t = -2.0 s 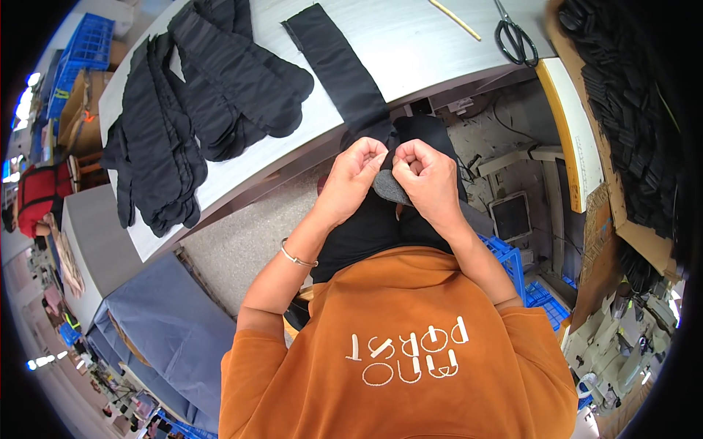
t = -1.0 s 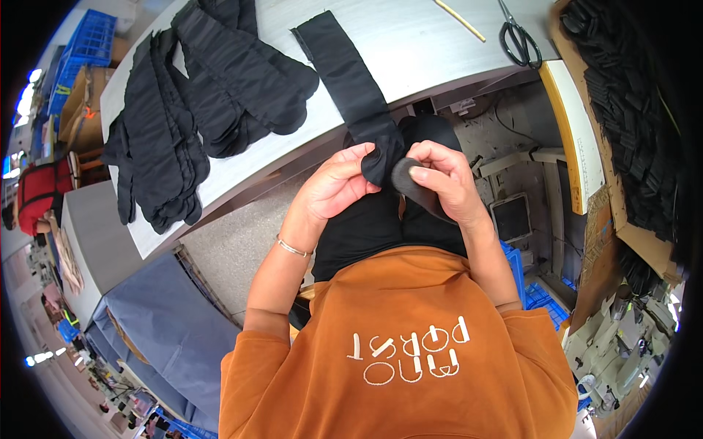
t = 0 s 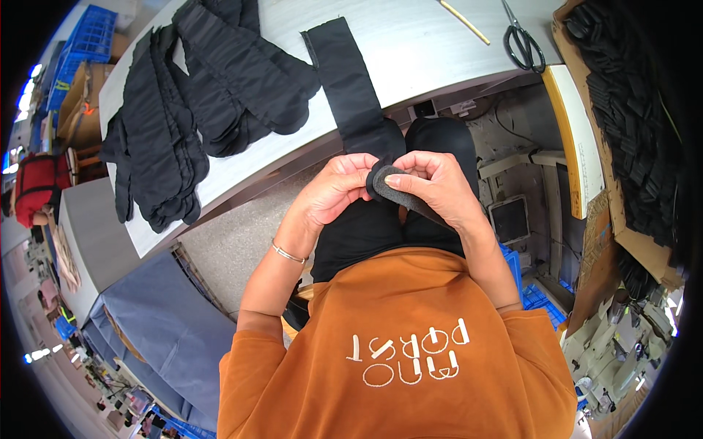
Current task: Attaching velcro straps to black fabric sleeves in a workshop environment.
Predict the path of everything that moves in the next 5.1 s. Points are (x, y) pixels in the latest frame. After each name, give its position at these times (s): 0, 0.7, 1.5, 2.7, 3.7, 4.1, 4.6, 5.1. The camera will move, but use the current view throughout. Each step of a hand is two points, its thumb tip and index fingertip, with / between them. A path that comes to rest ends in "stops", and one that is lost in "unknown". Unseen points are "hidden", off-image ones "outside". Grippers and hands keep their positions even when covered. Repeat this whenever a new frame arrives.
black fabric sleeve: (358, 105) (357, 105) (359, 111) (364, 110) (359, 110) (360, 111) (366, 109) (383, 104)
gray foam strip: (420, 205) (406, 199) (422, 223) (464, 239) (417, 211) (414, 219) (413, 216) (405, 211)
left hand: (375, 170)/(382, 172) (384, 169)/(380, 172) (378, 178)/(375, 180) (405, 177)/(400, 175) (396, 160)/(411, 164) (410, 173)/(420, 178) (407, 170)/(424, 175) (405, 165)/(413, 168)
right hand: (392, 180)/(391, 176) (392, 172)/(399, 174) (388, 185)/(393, 176) (417, 169)/(421, 162) (411, 173)/(416, 171) (410, 181)/(421, 173) (409, 179)/(414, 170) (405, 177)/(413, 161)

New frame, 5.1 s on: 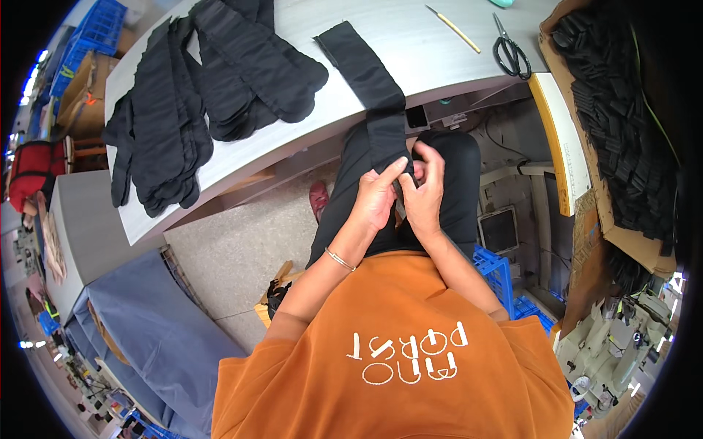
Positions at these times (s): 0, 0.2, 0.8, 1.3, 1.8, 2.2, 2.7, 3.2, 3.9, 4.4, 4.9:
black fabric sleeve: (383, 103) (396, 115) (405, 115) (409, 114) (363, 59) (358, 72) (362, 77) (368, 85) (372, 87) (363, 86) (366, 86)
gray foam strip: (401, 204) (408, 212) (415, 193) (437, 199) (425, 186) (410, 178) (398, 162) (406, 184) (407, 184) (403, 178) (407, 167)
left hand: (402, 159)/(408, 164) (408, 160)/(399, 173) (400, 168)/(398, 176) (393, 133)/(419, 145) (364, 67)/(356, 60) (379, 130)/(381, 138) (380, 137)/(380, 152) (402, 133)/(416, 139) (398, 130)/(418, 139) (387, 123)/(410, 131) (400, 131)/(413, 138)
right hand: (401, 172)/(409, 157) (404, 165)/(407, 164) (411, 162)/(413, 165) (430, 164)/(436, 165) (402, 105)/(407, 106) (397, 125)/(403, 125) (396, 137)/(408, 133) (411, 147)/(425, 138) (403, 154)/(416, 142) (405, 152)/(415, 133) (408, 177)/(400, 144)

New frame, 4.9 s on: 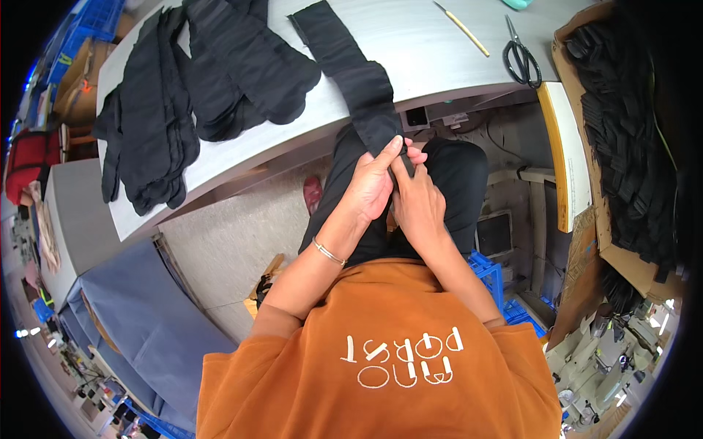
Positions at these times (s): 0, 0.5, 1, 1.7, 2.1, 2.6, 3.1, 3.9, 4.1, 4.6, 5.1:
black fabric sleeve: (364, 86) (366, 91) (354, 82) (347, 76) (347, 70) (358, 78) (365, 88) (367, 86) (386, 97) (367, 93) (368, 107)
gray foam strip: (403, 173) (409, 181) (454, 232) (434, 216) (437, 207) (445, 221) (420, 178) (412, 165) (419, 178) (409, 174) (410, 173)
left hand: (397, 136)/(411, 143) (401, 134)/(412, 138) (400, 135)/(411, 138) (383, 118)/(390, 124) (384, 120)/(391, 124) (399, 130)/(404, 133) (403, 130)/(409, 130) (403, 129)/(418, 131) (413, 134)/(421, 139) (397, 125)/(408, 133) (396, 125)/(405, 126)
right hand: (404, 183)/(397, 148) (410, 183)/(403, 166) (408, 179)/(401, 157) (389, 155)/(388, 157) (387, 148)/(385, 136) (401, 172)/(393, 144) (416, 196)/(409, 158) (414, 180)/(410, 148) (413, 186)/(413, 161) (410, 191)/(402, 157) (410, 192)/(403, 155)

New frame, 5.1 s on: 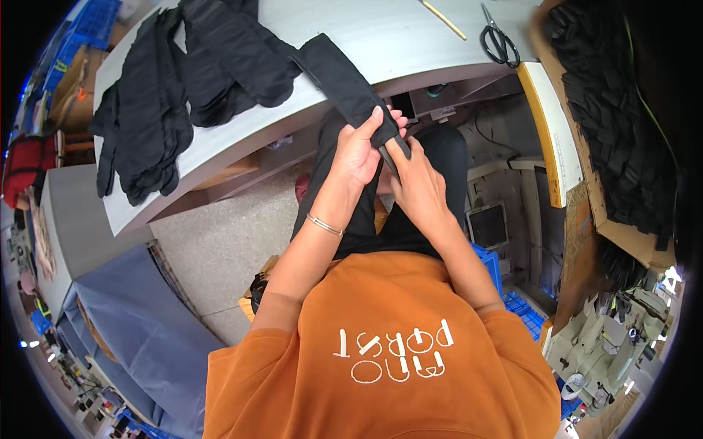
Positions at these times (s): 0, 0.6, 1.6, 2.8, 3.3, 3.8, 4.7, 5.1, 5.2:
black fabric sleeve: (351, 92) (348, 87) (354, 77) (365, 92) (375, 86) (387, 88) (362, 98) (363, 109) (366, 111)
gray foam strip: (395, 154) (389, 152) (383, 143) (395, 203) (403, 180) (423, 184) (389, 198) (390, 213) (394, 212)
left hand: (379, 107)/(388, 109) (378, 109)/(390, 118) (378, 109)/(389, 115) (392, 140)/(402, 150) (343, 113)/(399, 124) (413, 127)/(420, 146) (372, 116)/(397, 133) (376, 156)/(407, 171) (343, 145)/(401, 155)
right hand: (397, 174)/(388, 136) (395, 168)/(385, 130) (377, 163)/(382, 143) (336, 29)/(354, 42) (363, 22)/(378, 34) (361, 21)/(374, 26) (326, 25)/(350, 34) stops

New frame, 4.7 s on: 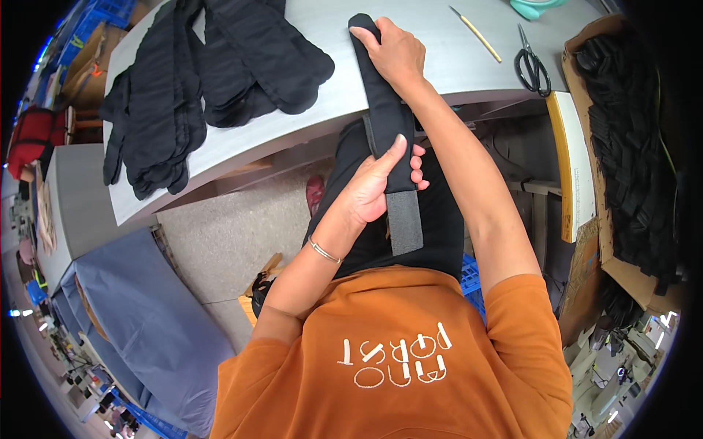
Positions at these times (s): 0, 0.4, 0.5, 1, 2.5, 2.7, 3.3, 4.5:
black fabric sleeve: (388, 112) (388, 124) (391, 126) (390, 116) (365, 104) (371, 100) (389, 106) (390, 95)
gray foam strip: (404, 219) (404, 236) (408, 235) (408, 224) (394, 205) (404, 198) (420, 211) hidden
left hand: (398, 134)/(421, 153) (397, 178)/(427, 195) (365, 162)/(422, 178) (416, 161)/(428, 168) (391, 159)/(410, 157) (403, 151)/(415, 146) (393, 152)/(426, 157) (415, 170)/(424, 175)
right hand: (356, 28)/(380, 40) (357, 31)/(381, 40) (358, 30)/(383, 38) (359, 24)/(377, 27) (389, 40)/(394, 57) (409, 191)/(409, 200) (421, 201)/(411, 209) (368, 25)/(386, 38)

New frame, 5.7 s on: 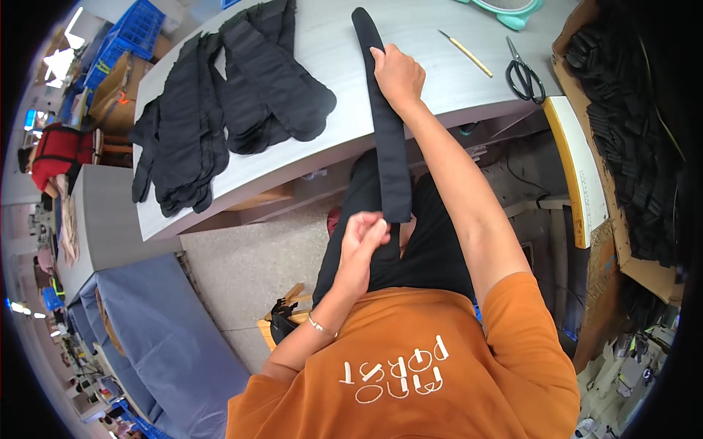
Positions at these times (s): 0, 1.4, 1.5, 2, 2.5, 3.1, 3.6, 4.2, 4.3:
black fabric sleeve: (388, 123) (437, 104) (434, 121) (420, 118) (401, 164) (378, 201) (387, 213) (398, 207) (397, 205)
wooden-handled awl: (467, 53) (467, 53) (467, 53) (457, 58) (453, 146) (418, 185) (423, 196) (426, 200) (431, 195)
left hand: (387, 225)/(382, 218) (404, 111)/(401, 106) (398, 93)/(394, 88) (399, 84)/(397, 81) (390, 134)/(394, 122) (386, 181)/(393, 167) (401, 196)/(409, 186) (406, 193)/(413, 184) (402, 186)/(409, 176)
right hand: (371, 51)/(386, 64) (447, 106)/(442, 82) (447, 120)/(441, 98) (463, 62)/(467, 57) (452, 150)/(451, 125) (431, 195)/(411, 173) (444, 210)/(425, 191) (431, 203)/(419, 193) (433, 199)/(428, 183)

